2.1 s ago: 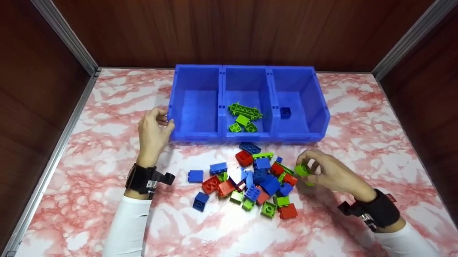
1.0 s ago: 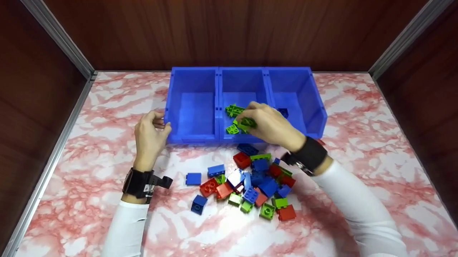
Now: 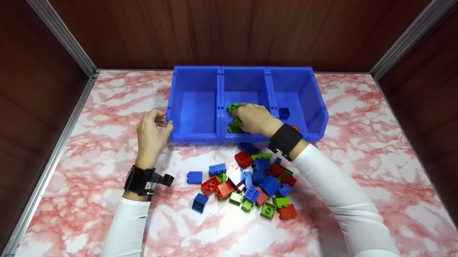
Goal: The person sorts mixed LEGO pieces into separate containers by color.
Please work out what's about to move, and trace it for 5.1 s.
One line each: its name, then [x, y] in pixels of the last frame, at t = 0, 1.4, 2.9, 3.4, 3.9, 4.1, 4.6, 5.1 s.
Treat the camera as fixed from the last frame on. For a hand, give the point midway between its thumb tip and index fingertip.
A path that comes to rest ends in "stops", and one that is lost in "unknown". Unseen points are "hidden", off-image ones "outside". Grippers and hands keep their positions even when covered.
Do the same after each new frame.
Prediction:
blue square brick: [237, 177] [237, 180] [287, 118] [282, 122] stops
right hand: [240, 119] [236, 182] [288, 119] [286, 122] [286, 122] [286, 118] [285, 146] [285, 193]

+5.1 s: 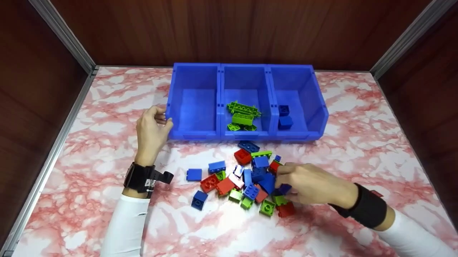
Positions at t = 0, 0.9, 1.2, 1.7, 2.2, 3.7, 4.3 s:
small blue brick: [284, 188] [285, 187] [295, 156] [298, 120] [296, 122] [296, 126] [296, 126]
right hand: [285, 191] [287, 188] [295, 160] [296, 122] [300, 120] [279, 153] [270, 190]

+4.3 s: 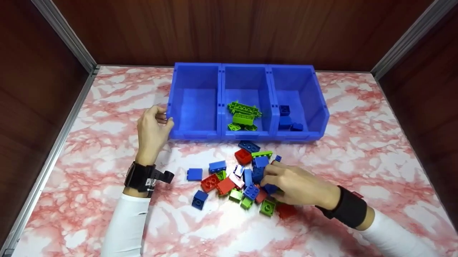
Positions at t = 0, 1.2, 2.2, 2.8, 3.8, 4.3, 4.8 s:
large blue brick: [270, 186] [288, 152] [294, 109] [294, 114] [298, 117] stops
right hand: [270, 190] [287, 155] [296, 111] [299, 115] [290, 117] [267, 146] [259, 152]

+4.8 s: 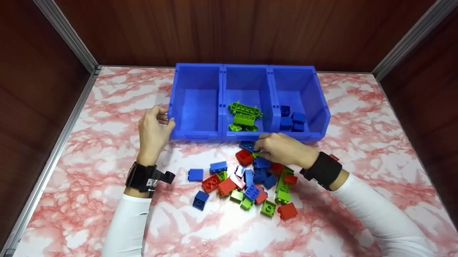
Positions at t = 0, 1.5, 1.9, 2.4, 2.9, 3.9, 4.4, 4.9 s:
long thin green piece: [258, 155] [252, 131] [246, 125] [243, 128] [249, 128] stops
small red brick: [291, 179] [291, 179] [291, 179] [291, 179] [291, 179] [290, 179] [288, 175] [263, 153]
right hand: [261, 152] [255, 129] [247, 122] [247, 124] [252, 131] [291, 180] [290, 177] [263, 155]

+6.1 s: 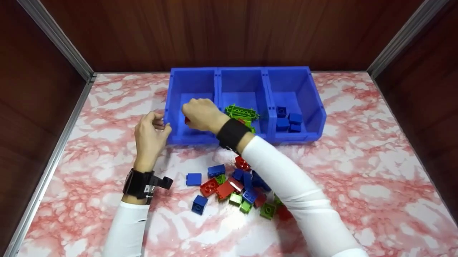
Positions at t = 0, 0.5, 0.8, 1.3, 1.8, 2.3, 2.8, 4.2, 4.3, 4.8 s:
small red brick: [188, 121] [191, 124] [193, 127] [197, 131] stops
small red brick: [275, 169] [275, 169] [275, 169] [275, 169] [275, 169] [275, 169] [274, 167] [218, 132] [207, 127] [184, 121]
right hand: [193, 118] [195, 119] [196, 120] [192, 118] [208, 130] [255, 155] [276, 168] [221, 135] [210, 131] [190, 119]

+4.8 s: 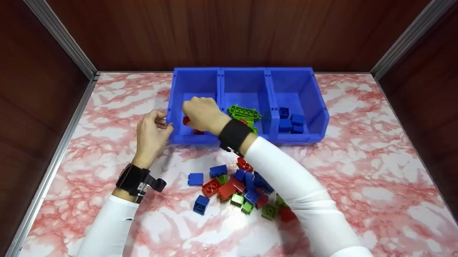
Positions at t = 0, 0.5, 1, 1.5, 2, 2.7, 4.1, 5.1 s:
small red brick: [187, 121] [188, 126] [189, 130] stops
red square brick: [244, 165] [244, 165] [244, 165] [244, 165] [244, 165] [237, 162] [195, 117] hidden
right hand: [193, 118] [193, 120] [195, 120] [214, 127] [241, 151] [245, 162] [199, 119] [198, 124]

